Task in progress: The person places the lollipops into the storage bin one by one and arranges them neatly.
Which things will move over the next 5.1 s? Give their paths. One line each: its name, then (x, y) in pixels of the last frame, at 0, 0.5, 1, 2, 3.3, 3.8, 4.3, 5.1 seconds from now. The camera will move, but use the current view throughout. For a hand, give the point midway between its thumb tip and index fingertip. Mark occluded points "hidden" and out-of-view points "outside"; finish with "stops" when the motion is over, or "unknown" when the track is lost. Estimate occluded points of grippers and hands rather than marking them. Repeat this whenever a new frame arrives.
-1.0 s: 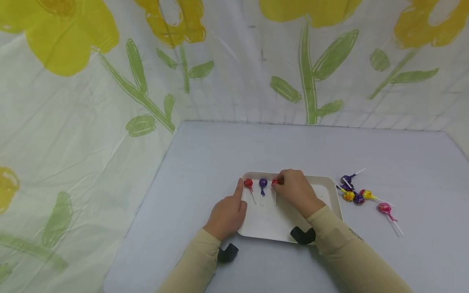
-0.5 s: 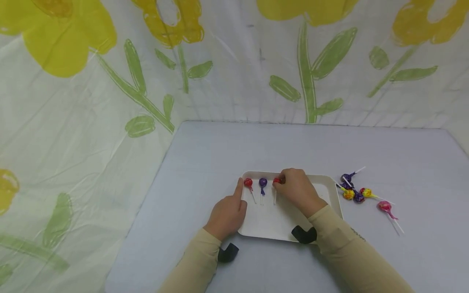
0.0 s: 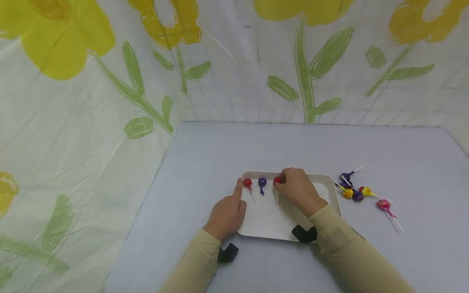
right hand: (274, 184) (271, 184) (273, 184) (290, 180) (324, 184) (338, 187) (354, 191) (375, 200)

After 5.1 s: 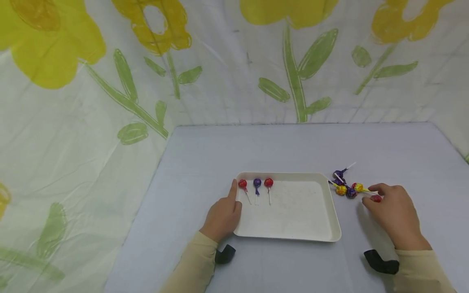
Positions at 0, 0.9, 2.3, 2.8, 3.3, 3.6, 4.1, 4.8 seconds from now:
pink lollipop: (376, 199) (378, 198) (378, 199) (374, 196) (357, 186) (346, 182) (330, 178) (320, 175)
right hand: (367, 197) (376, 200) (375, 200) (371, 198) (354, 189) (341, 184) (327, 179) (317, 177)

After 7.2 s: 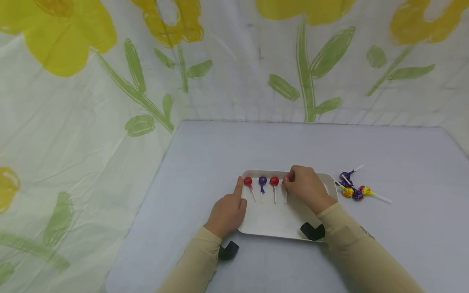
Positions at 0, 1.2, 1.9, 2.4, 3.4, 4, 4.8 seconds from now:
right hand: (283, 183) (287, 181) (297, 179) (303, 181) (322, 178) (340, 174) (349, 196)

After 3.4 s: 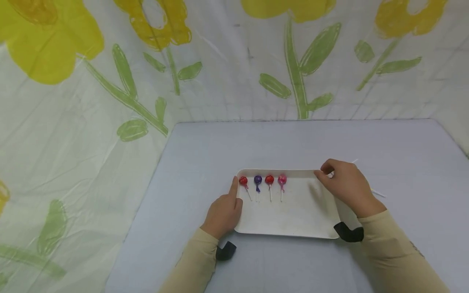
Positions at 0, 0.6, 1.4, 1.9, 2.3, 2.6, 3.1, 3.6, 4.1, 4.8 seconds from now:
yellow lollipop: hidden hidden hidden (346, 192) (346, 192) (345, 186) (340, 178) (333, 174) (329, 174) (318, 175)
right hand: (316, 174) (333, 170) (344, 191) (344, 194) (343, 195) (343, 191) (337, 178) (330, 176) (325, 176) (314, 179)

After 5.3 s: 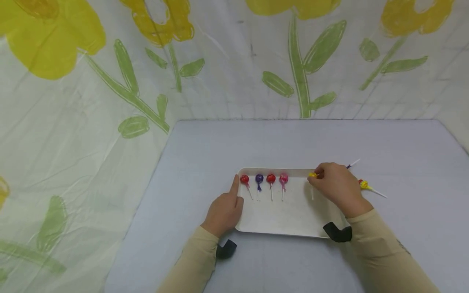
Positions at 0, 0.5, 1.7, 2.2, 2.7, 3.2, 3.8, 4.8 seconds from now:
yellow lollipop: (312, 176) (306, 177) (297, 179) stops
right hand: (310, 179) (303, 180) (294, 181) (295, 181) (293, 181) (297, 181) (302, 178) (317, 177)

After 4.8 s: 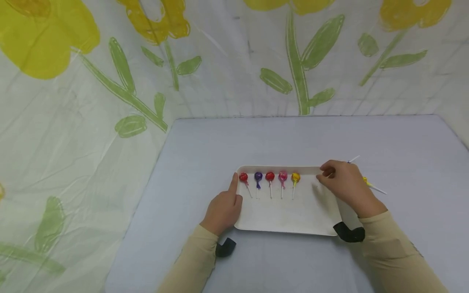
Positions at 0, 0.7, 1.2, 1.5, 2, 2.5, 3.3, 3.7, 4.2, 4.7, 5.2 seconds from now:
yellow and red lollipop: (366, 181) hidden hidden hidden (362, 181) (363, 183) (364, 179) (360, 177) (352, 176) (347, 172) (336, 171)
right hand: (316, 175) (330, 172) (346, 172) (354, 174) (362, 177) (362, 181) (363, 179) (358, 177) (351, 176) (344, 172) (332, 171)

